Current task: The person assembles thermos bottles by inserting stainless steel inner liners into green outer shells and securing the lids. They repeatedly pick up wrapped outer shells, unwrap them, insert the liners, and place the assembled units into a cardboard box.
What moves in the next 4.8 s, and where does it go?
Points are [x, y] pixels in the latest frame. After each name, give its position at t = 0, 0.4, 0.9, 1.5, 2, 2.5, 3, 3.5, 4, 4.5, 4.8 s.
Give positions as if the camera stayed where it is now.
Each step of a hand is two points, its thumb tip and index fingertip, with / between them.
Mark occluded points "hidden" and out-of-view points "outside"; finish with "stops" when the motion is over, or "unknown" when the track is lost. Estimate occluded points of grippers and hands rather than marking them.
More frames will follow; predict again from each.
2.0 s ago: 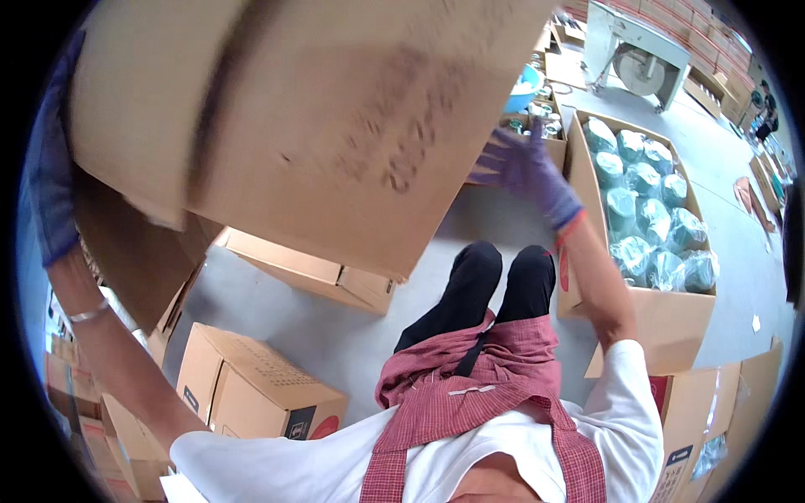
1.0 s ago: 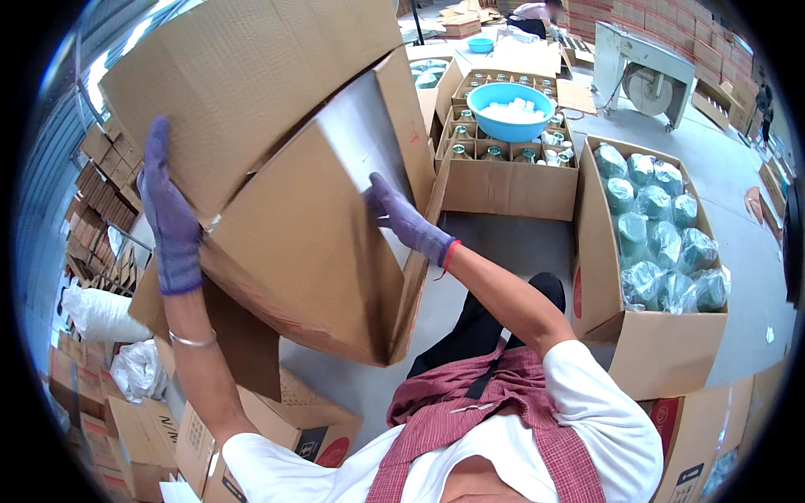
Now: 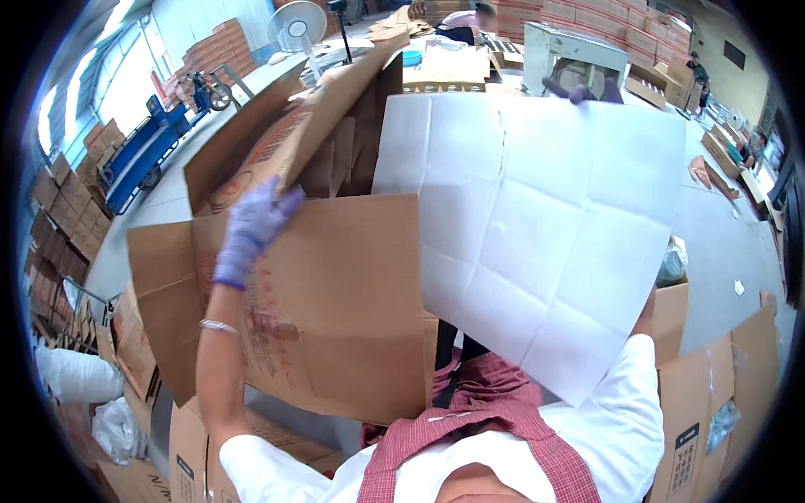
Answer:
empty brown carton with red print: [302, 239] [302, 295] [302, 295] [329, 290] [323, 285] [137, 307] [132, 307] [132, 307] [132, 307] [132, 307] hidden
white packing sheet: [528, 233] [564, 242] [430, 126] hidden hidden hidden hidden hidden hidden hidden hidden
blue basin of white caps: [392, 141] [392, 141] [392, 141] [392, 141] [392, 141] [392, 141] [392, 141] [392, 141] [392, 141] [420, 99] [424, 87]
left hand: [278, 211]/[260, 185] [495, 375]/[505, 300] [405, 296]/[415, 269] outside [303, 385]/[299, 384] [168, 417]/[167, 396] [323, 287]/[314, 264] [324, 323]/[326, 305] [331, 299]/[330, 282] [388, 179]/[388, 166] [411, 170]/[411, 159]
right hand: [557, 103]/[524, 102] [627, 196]/[607, 168] unknown

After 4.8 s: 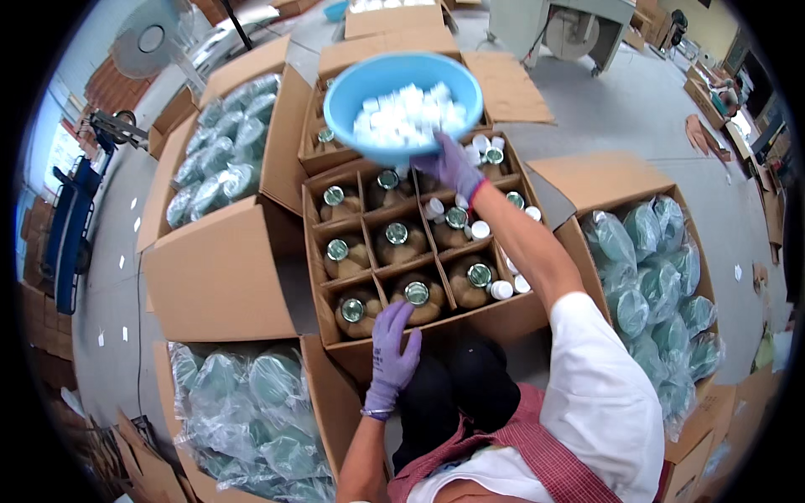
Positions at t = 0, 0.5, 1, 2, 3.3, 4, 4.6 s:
blue basin of white caps: [404, 107] [407, 73] stops
small white cap: hidden hidden [477, 227] [350, 306] stops
small white cap: hidden [529, 212] [524, 218] [411, 295] [417, 292] stops
small white cap: hidden hidden hidden [532, 234] [536, 236] [541, 251] [537, 251]
left hand: [420, 332]/[414, 307] [478, 240]/[472, 223] [479, 229]/[467, 213] [362, 300]/[342, 292] [480, 269]/[467, 257] [509, 253]/[506, 240] [398, 235]/[385, 227]
right hand: [441, 132]/[431, 129] [526, 217]/[531, 198] [523, 219]/[531, 206] [423, 297]/[418, 273] [532, 241]/[527, 230] [534, 258]/[534, 238] [506, 299]/[505, 277]

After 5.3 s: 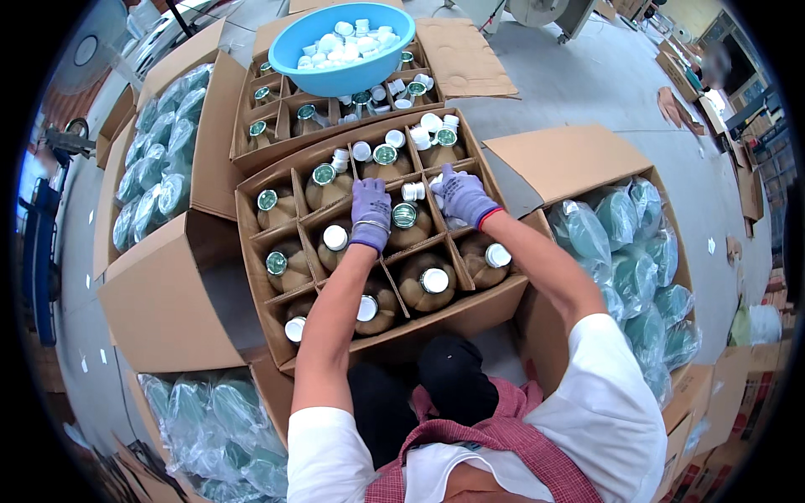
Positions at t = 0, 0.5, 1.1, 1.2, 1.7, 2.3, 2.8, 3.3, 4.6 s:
small white cap: hidden [302, 228] [276, 256] [273, 263] stops
small white cap: hidden hidden hidden hidden hidden hidden hidden [335, 164] [266, 201]
left hand: [380, 203]/[381, 195] [307, 233]/[287, 203] [308, 238]/[291, 229] [362, 216]/[351, 197] [413, 215]/[407, 203] [431, 199]/[425, 188] [431, 140]/[423, 134] [361, 155]/[362, 149] [293, 197]/[271, 184]
right hand: [446, 203]/[441, 189] [375, 36]/[374, 12] [457, 229]/[450, 208] [456, 230]/[447, 208] [464, 227]/[451, 216] [447, 223]/[445, 203] [464, 221]/[455, 207] [454, 226]/[448, 219] [471, 198]/[466, 178]

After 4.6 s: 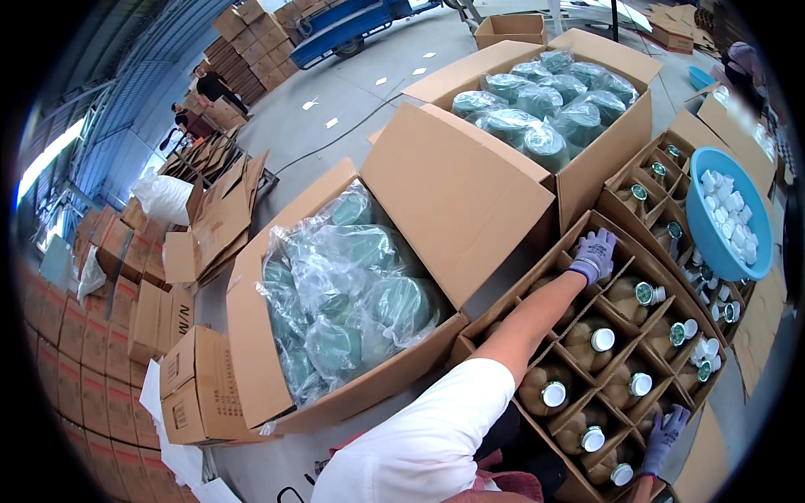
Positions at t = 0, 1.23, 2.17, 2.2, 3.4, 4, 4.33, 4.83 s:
small white cap: hidden [704, 354] [722, 372] [715, 368] [708, 373] stops
left hand: [611, 266]/[611, 237] [648, 304]/[650, 278] [682, 344]/[692, 324] [683, 342]/[692, 323] [683, 346]/[689, 328] [322, 327]/[341, 329] [298, 309]/[313, 311] [307, 313]/[320, 312]
right hand: [658, 421]/[673, 408] [692, 358]/[708, 342] [712, 374]/[724, 360] [708, 374]/[720, 358] [750, 301]/[762, 288] [536, 430]/[545, 408] [417, 412]/[420, 388] [366, 347]/[350, 331]

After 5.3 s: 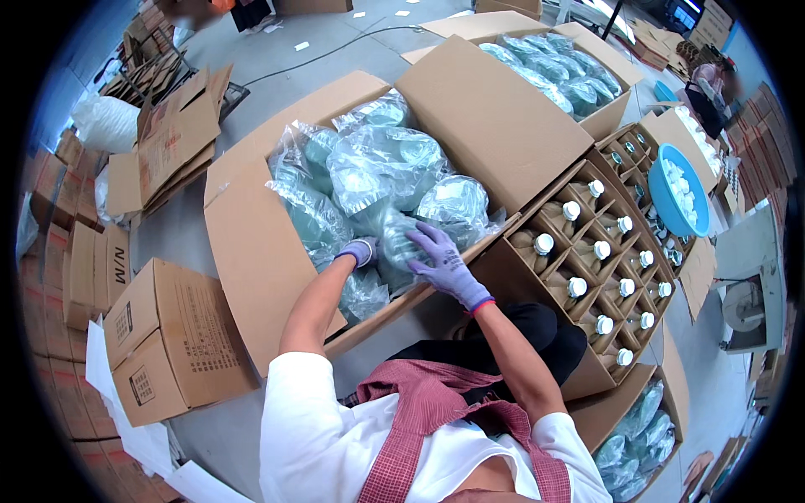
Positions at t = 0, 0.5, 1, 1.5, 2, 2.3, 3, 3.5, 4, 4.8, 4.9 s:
green thermos shell: [400, 245] [395, 254] [392, 255] [399, 201] [556, 306] [559, 334] [564, 340] [570, 332] [577, 342] [558, 327] [558, 327]
clear plastic bag: [400, 245] [395, 258] [392, 255] [391, 208] [548, 312] [551, 339] [520, 369] stops
round green thermos base lid: hidden [395, 243] [393, 248] [414, 136] [637, 236] [624, 273] [628, 291] [615, 287] [626, 294] [611, 241] [611, 215]
left hand: [369, 255]/[370, 246] [360, 183]/[362, 179] [369, 263]/[364, 259] [356, 225]/[357, 212] [510, 306]/[522, 291] [552, 278]/[555, 247] [628, 230]/[629, 265] [604, 254]/[613, 238] [610, 294]/[629, 277] [609, 248]/[611, 219] [596, 223]/[594, 197]
right hand: [410, 263]/[406, 234] [446, 246]/[444, 219] [446, 246]/[446, 219] [449, 238]/[451, 214] [664, 271]/[653, 249] [640, 319]/[647, 300] [617, 396]/[618, 384] [643, 303]/[639, 295] [634, 310]/[638, 289] [602, 249]/[598, 236] [578, 252]/[583, 242]

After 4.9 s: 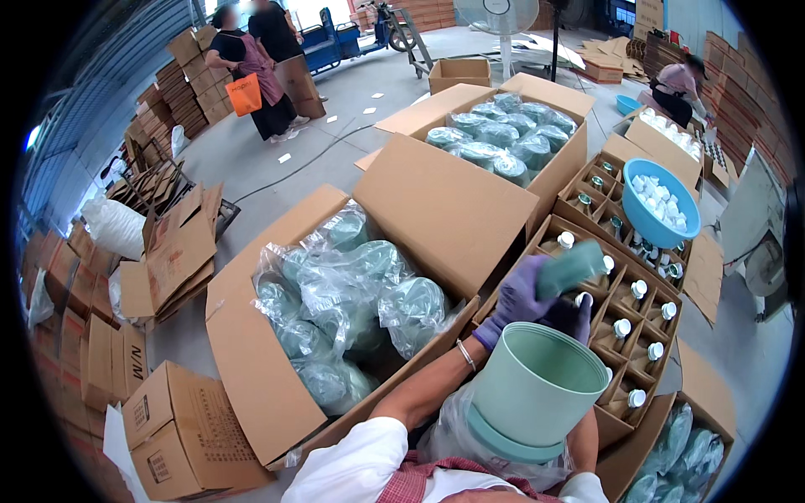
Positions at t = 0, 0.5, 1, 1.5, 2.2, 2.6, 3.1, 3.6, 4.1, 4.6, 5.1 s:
green thermos shell: [528, 400] [528, 400] [528, 400] [531, 401] [532, 407] [531, 409] [526, 407] [545, 433] [529, 421] [536, 439] [501, 455]
clear plastic bag: [484, 446] [484, 446] [484, 446] [484, 446] [484, 446] [484, 446] [484, 446] [488, 470] [490, 447] [478, 463] [452, 469]
round green thermos base lid: [570, 269] [511, 270] [525, 222] [466, 299] [567, 311] [573, 363] [569, 353] [622, 382] [599, 378] [606, 413] [528, 474]
silver thermos liner: hidden hidden [606, 262] [564, 340] [554, 369] hidden hidden hidden hidden hidden hidden
left hand: [554, 283]/[544, 257] [529, 311]/[541, 300] [573, 278]/[578, 259] [514, 326]/[531, 319] [546, 330]/[556, 294] [552, 361]/[569, 344] [548, 323]/[558, 323] [528, 471]/[561, 416] [531, 497]/[567, 463] [517, 433]/[534, 399] [562, 395]/[574, 411]
right hand: [555, 313]/[560, 301] [555, 345]/[560, 340] [613, 344]/[600, 334] [612, 345]/[606, 308] [629, 325]/[618, 311] [633, 371]/[602, 349] [608, 374]/[605, 364] [622, 381]/[631, 379] [606, 397]/[612, 375] [617, 420]/[625, 401] [541, 483]/[549, 457]

